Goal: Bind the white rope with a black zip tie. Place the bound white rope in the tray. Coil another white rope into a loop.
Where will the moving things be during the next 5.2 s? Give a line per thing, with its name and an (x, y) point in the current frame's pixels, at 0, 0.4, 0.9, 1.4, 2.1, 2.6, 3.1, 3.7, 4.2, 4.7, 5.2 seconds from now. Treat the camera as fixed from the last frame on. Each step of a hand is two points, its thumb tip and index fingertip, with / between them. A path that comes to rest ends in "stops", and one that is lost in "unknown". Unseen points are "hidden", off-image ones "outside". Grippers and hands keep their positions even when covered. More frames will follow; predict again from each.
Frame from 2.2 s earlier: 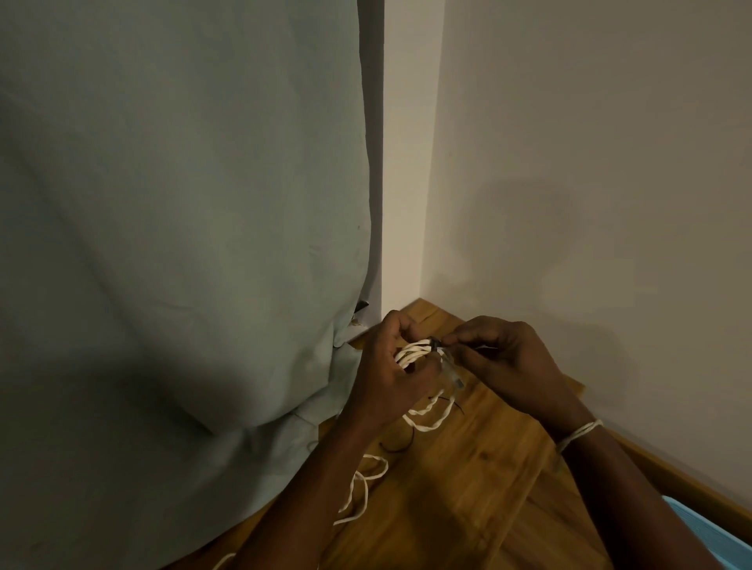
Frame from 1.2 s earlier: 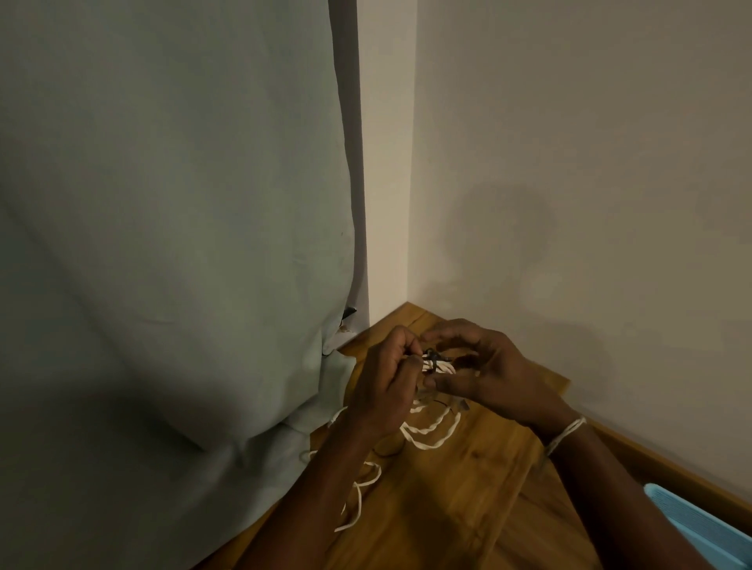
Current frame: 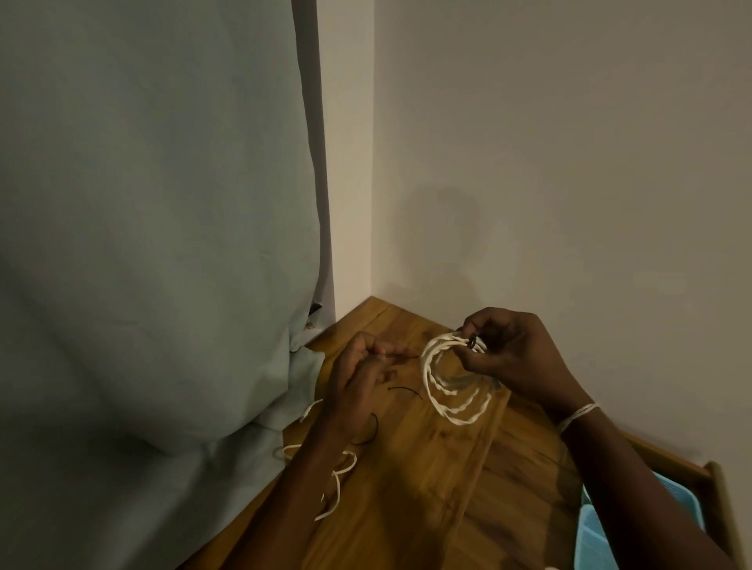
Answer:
twisted white rope: (454, 377) (511, 419) outside outside outside outside hidden hidden hidden hidden hidden
black zip tie: (472, 342) (525, 384) outside hidden hidden hidden hidden hidden hidden hidden hidden
smooth white rope: (335, 470) (335, 470) (335, 470) (335, 470) (335, 470) (335, 470) (335, 470) outside outside (205, 487) (303, 361)
left hand: (384, 353)/(393, 354) (495, 413)/(491, 407) outside outside outside outside (322, 514)/(313, 516) outside outside (156, 446)/(177, 472) (277, 371)/(292, 395)
right hand: (455, 351)/(460, 337) (508, 386)/(516, 377) outside outside outside outside (369, 500)/(369, 490) outside outside (173, 442)/(155, 442) (272, 300)/(267, 300)

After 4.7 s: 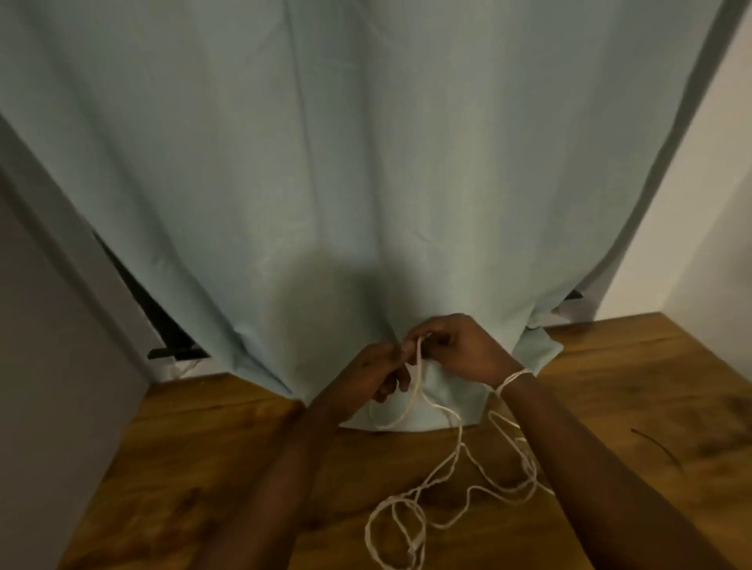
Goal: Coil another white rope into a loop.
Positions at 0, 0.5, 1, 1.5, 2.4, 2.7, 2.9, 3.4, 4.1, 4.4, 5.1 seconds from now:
smooth white rope: (421, 394) (542, 344) (481, 335) (503, 379) (499, 333) (505, 334) (485, 332) (532, 290) (454, 245) (509, 275) (460, 227)
left hand: (411, 342)/(414, 369) (534, 337)/(534, 369) (519, 151)/(535, 176) (505, 283)/(498, 318) (479, 247)/(488, 247) (456, 243)/(463, 262) (445, 201)/(452, 217) (499, 287)/(492, 310) (495, 230)/(504, 240) (523, 232)/(544, 261) (513, 222)/(512, 228)
right hand: (418, 346)/(408, 339) (546, 267)/(540, 265) (472, 374)/(467, 381) (520, 320)/(518, 334) (518, 361)/(509, 362) (534, 363)/(523, 355) (507, 371)/(499, 370) (574, 283)/(570, 284) (501, 300)/(509, 310) (547, 239)/(543, 244) (521, 278)/(514, 286)

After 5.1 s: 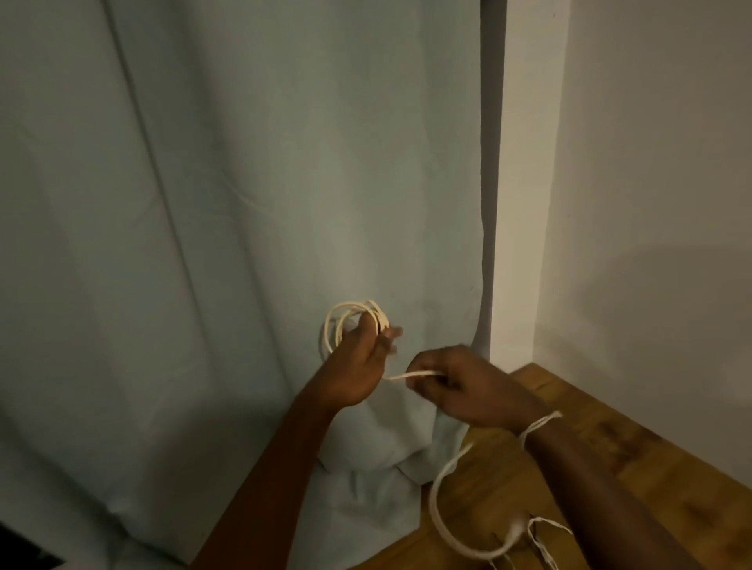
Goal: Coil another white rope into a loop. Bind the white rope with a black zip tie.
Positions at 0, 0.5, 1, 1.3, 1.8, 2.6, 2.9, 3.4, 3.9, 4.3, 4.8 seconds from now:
smooth white rope: (356, 329) (394, 344) (403, 372) (416, 361) (422, 372) (470, 404) (460, 416) (440, 409) (418, 383) (434, 366) (444, 370)
black zip tie: (571, 490) (571, 490) (571, 490) (571, 490) (571, 490) (571, 490) (566, 483) (501, 385) (431, 380) (428, 368) (424, 351)
left hand: (391, 327)/(393, 330) (376, 320)/(405, 331) (402, 359)/(419, 379) (394, 328)/(406, 355) (404, 352)/(430, 373) (452, 377)/(462, 398) (441, 391)/(450, 406) (419, 384)/(428, 401) (395, 358)/(408, 384) (412, 353)/(429, 374) (424, 359)/(441, 387)
right hand: (408, 376)/(405, 383) (405, 376)/(392, 374) (424, 337)/(420, 339) (438, 322)/(407, 318) (433, 340)/(419, 333) (587, 456)/(589, 466) (587, 495)/(585, 502) (505, 406)/(498, 405) (447, 384)/(430, 387) (434, 384)/(413, 381) (435, 380)/(434, 375)

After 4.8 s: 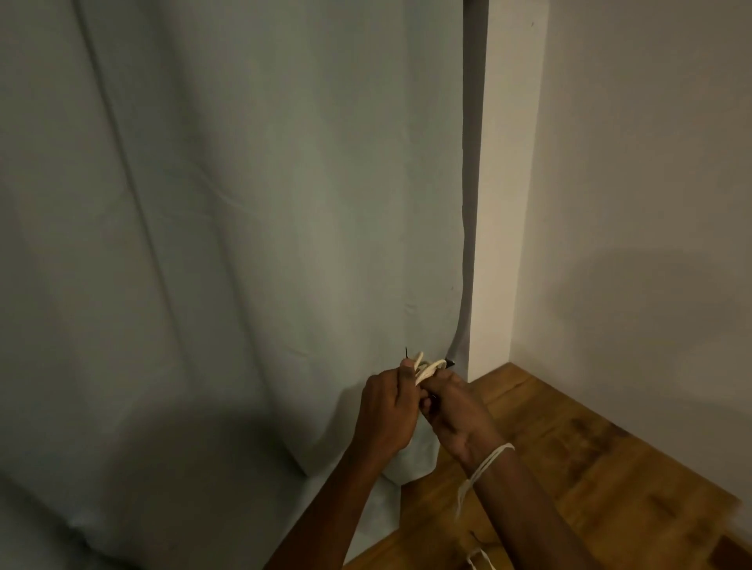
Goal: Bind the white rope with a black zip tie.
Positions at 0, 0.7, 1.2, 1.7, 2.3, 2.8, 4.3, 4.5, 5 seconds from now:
smooth white rope: (425, 371) (427, 375) (412, 389) (414, 390) (424, 411) (417, 415) (419, 427) stops
black zip tie: (407, 354) (398, 357) (392, 359) (396, 354) (417, 369) (419, 374) (421, 382) (423, 383) (430, 384)
left hand: (406, 361)/(422, 388) (412, 361)/(411, 366) (396, 362)/(396, 369) (398, 357)/(399, 364) (407, 365)/(408, 354) (411, 375)/(412, 369) (416, 380)/(419, 373) (421, 380)/(426, 372) (430, 391)/(428, 391)
right hand: (417, 381)/(415, 377) (411, 380)/(404, 375) (414, 382)/(421, 355) (420, 367)/(414, 358) (424, 373)/(425, 366) (425, 376)/(424, 366) (428, 376)/(421, 382) (430, 374)/(424, 383) (445, 364)/(432, 373)

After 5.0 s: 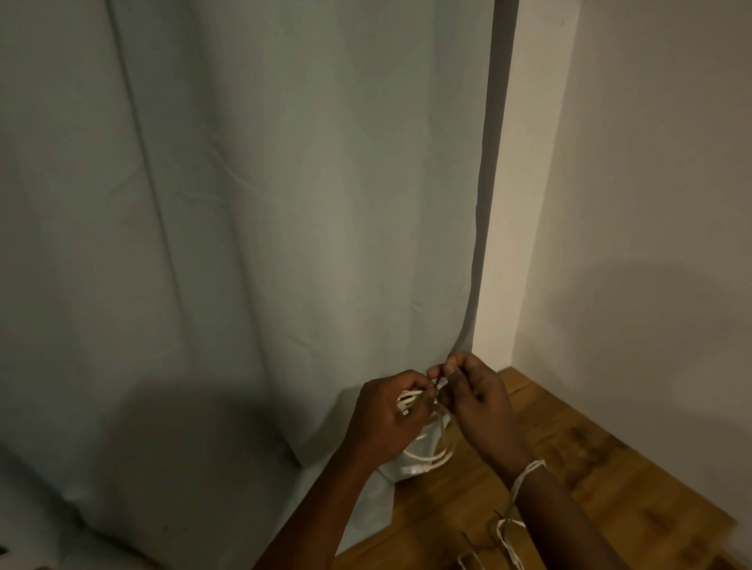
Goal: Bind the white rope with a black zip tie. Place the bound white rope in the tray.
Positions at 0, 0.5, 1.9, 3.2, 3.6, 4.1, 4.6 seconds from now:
smooth white rope: (424, 429) (410, 436) (432, 401) outside outside outside outside
black zip tie: (436, 383) (430, 403) (428, 380) outside outside outside outside
left hand: (434, 390)/(432, 390) (431, 404)/(428, 406) (431, 385)/(431, 377) outside outside outside outside
right hand: (451, 364)/(438, 372) (445, 379)/(436, 397) (436, 398)/(432, 384) outside outside outside outside

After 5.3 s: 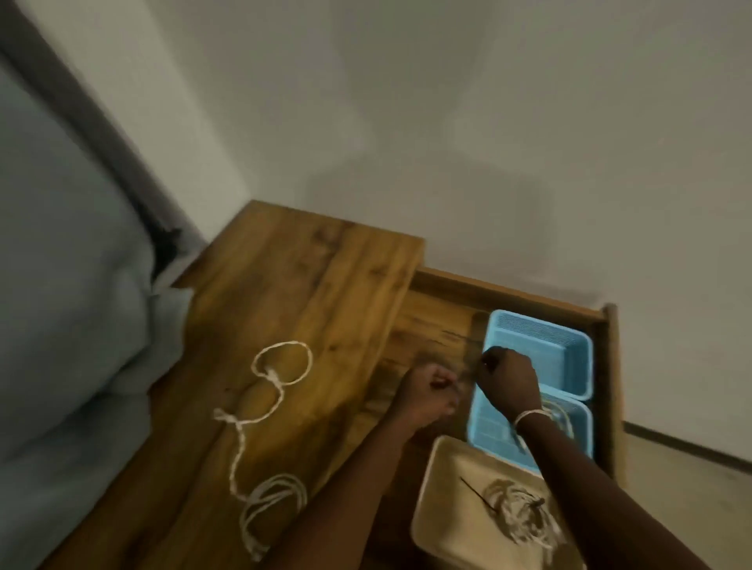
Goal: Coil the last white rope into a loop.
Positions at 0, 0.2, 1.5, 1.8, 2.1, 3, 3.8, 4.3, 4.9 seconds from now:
twisted white rope: (259, 441) (259, 441) (159, 376) (176, 372) (171, 392) (87, 436) outside (12, 280) outside
left hand: (463, 388)/(458, 381) (306, 371)/(305, 367) (34, 428)/(55, 423) outside/(21, 399) (17, 394)/(26, 399) outside outside outside outside
right hand: (482, 368)/(481, 373) (328, 370)/(334, 376) (132, 356)/(130, 350) (173, 364)/(179, 349) (11, 391)/outside outside outside outside outside

